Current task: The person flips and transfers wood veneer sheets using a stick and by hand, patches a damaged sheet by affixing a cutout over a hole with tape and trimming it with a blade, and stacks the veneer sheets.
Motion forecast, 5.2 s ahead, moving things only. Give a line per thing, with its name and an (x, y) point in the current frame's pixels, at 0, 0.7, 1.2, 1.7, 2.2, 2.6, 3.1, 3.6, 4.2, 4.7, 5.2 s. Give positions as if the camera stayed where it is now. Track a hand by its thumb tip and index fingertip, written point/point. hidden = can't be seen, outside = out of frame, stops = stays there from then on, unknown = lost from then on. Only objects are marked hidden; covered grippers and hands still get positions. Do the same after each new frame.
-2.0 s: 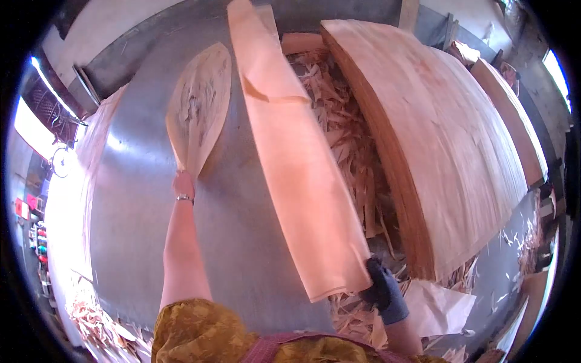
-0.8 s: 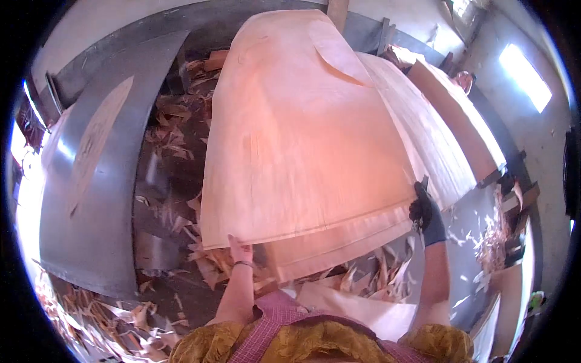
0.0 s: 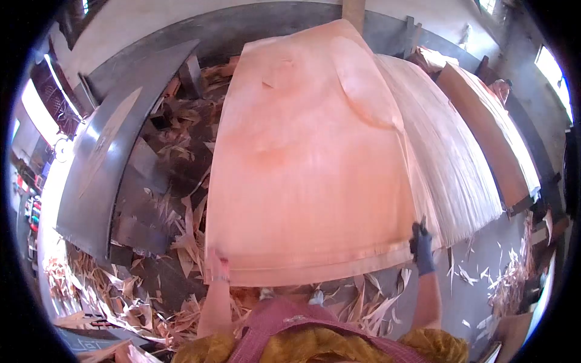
large veneer sheet: (309, 154) (315, 163) (311, 165) (294, 200) (292, 209) (310, 210) (332, 183) (338, 169) (291, 134) stops
long bamboo stick: hidden hidden hidden hidden hidden hidden hidden (421, 277) (346, 154) (117, 188) (86, 177)
small cutting blade: (423, 222) hidden hidden hidden hidden hidden hidden hidden hidden (172, 255) (106, 238)
left hand: (210, 245)/(215, 244) (228, 254)/(230, 252) (229, 250)/(231, 247) (213, 250)/(214, 251) (217, 262)/(213, 263) (231, 261)/(221, 260) (294, 259)/(290, 240) (297, 256)/(288, 242) (243, 305)/(236, 295) (157, 317)/(154, 315) (99, 265)/(102, 265)
right hand: (417, 224)/(413, 227) (400, 235)/(400, 233) (392, 237)/(397, 229) (387, 241)/(392, 234) (382, 245)/(387, 239) (383, 244)/(388, 238) (385, 254)/(395, 244) (414, 302)/(413, 307) (357, 281)/(361, 283) (167, 259)/(172, 264) (104, 236)/(105, 239)

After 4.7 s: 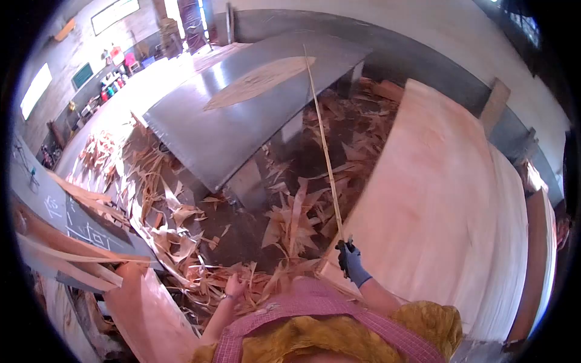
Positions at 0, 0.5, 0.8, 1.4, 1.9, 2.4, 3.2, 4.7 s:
oval veneer cutout: (259, 82) (259, 82) (259, 82) (259, 82) (251, 80) (161, 93) hidden hidden
long bamboo stick: (324, 145) (252, 100) (225, 87) (178, 81) (156, 80) (117, 88) (126, 79) (153, 86)
small cutting blade: (350, 241) (247, 174) (208, 146) (218, 124) (202, 91) (162, 100) (125, 112) (151, 121)
left hand: (247, 280)/(241, 275) (205, 191)/(207, 191) (194, 142)/(198, 148) (143, 130)/(145, 134) (122, 122)/(124, 123) (103, 116)/(104, 117) (111, 99)/(112, 100) (134, 97)/(136, 99)
right hand: (342, 242)/(340, 249) (240, 169)/(237, 172) (205, 146)/(205, 148) (214, 127)/(224, 118) (201, 92)/(204, 91) (126, 110)/(127, 110) (125, 112)/(126, 114) (151, 119)/(151, 122)

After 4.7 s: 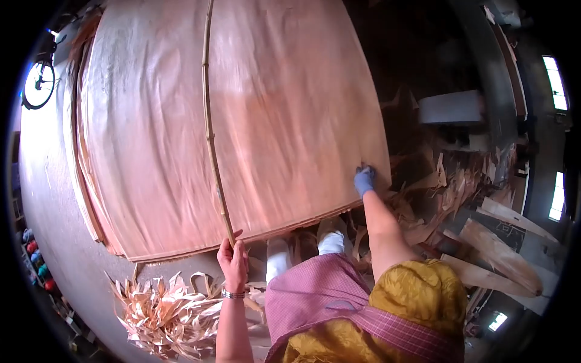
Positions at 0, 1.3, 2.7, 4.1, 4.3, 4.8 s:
long bamboo stick: (206, 100) (270, 80) hidden (461, 308) (479, 273) (529, 216)
large veneer sheet with a hole: (236, 118) (237, 106) (152, 135) (237, 81) (394, 102) (510, 95)
small cutting blade: (362, 167) (337, 159) hidden (491, 263) (500, 232) (542, 189)
left hand: (238, 238)/(241, 231) (321, 206)/(306, 198) (262, 246)/(258, 233) (213, 313)/(217, 308) (287, 306)/(290, 304) (453, 212)/(449, 208)
right hand: (358, 166)/(364, 167) (339, 167)/(361, 149) (192, 309)/(171, 261) (472, 294)/(474, 255) (490, 255)/(487, 227) (538, 195)/(538, 183)

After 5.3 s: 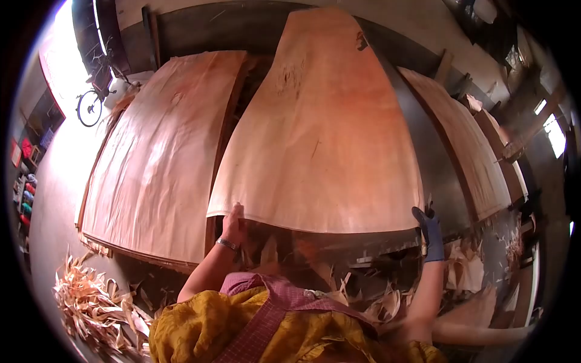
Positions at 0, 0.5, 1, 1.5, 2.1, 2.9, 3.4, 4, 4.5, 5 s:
long bamboo stick: (424, 247) (431, 238) (436, 233) (439, 229) (431, 225) (452, 215) (468, 221) (452, 208) (457, 207) (451, 201)
large veneer sheet with a hole: (318, 136) (386, 148) (393, 146) (391, 146) (400, 151) (405, 146) (419, 150) (421, 153) (427, 156) (429, 159)
small cutting blade: (429, 204) (448, 206) hidden hidden hidden hidden hidden hidden hidden (449, 212)
left hand: (237, 203)/(240, 208) (338, 220)/(340, 226) (347, 223)/(349, 226) (345, 225)/(347, 228) (357, 225)/(357, 230) (363, 227)/(364, 232) (361, 226)/(361, 231) (358, 222)/(359, 226) (376, 221)/(378, 224) (385, 224)/(388, 227)
right hand: (417, 207)/(421, 208) (443, 209)/(445, 207) (446, 207)/(445, 210) (434, 240)/(436, 242) (426, 230)/(425, 230) (449, 219)/(447, 223) (466, 231)/(466, 234) (447, 211)/(450, 211) (454, 215)/(456, 215) (448, 211)/(448, 214)

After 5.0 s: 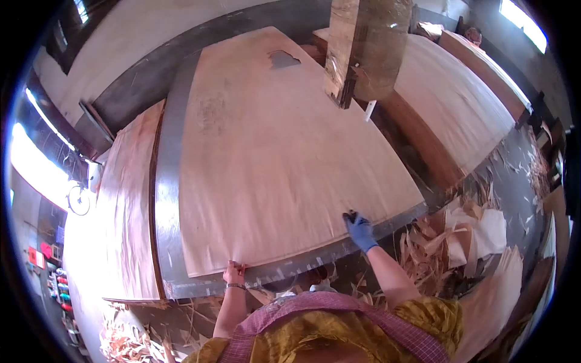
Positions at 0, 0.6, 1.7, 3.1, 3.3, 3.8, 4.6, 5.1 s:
long bamboo stick: (232, 179) (184, 170) stops
large veneer sheet with a hole: (277, 154) (376, 117) stops
small cutting blade: (350, 214) (347, 281) (469, 297) (504, 287) hidden hidden hidden hidden
left hand: (228, 259)/(233, 262) (237, 269)/(243, 274) (453, 216)/(451, 220) (470, 239)/(467, 236) (463, 237)/(464, 234) (462, 251)/(462, 250) (456, 241)/(451, 238) (457, 253)/(456, 250)
right hand: (344, 216)/(352, 216) (344, 290)/(349, 285) (468, 294)/(469, 301) (500, 287)/(505, 287) stops

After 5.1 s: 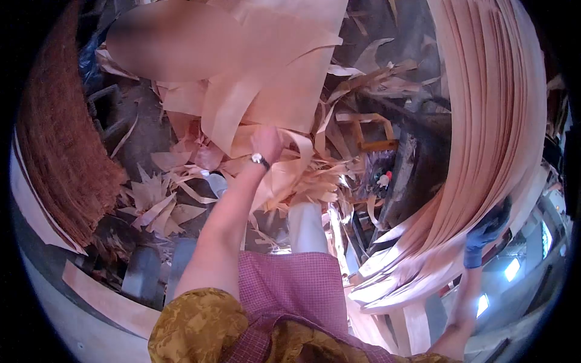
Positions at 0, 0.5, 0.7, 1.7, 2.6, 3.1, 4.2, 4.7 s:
long veneer offcut: (263, 73) (281, 75) (282, 57) hidden (99, 361) (103, 346) (110, 335) (120, 338)
small cutting blade: hidden hidden hidden hidden hidden (81, 323) (95, 325) (98, 327)
left hand: (280, 137)/(272, 129) (302, 122)/(295, 110) (300, 115)/(295, 113) unknown

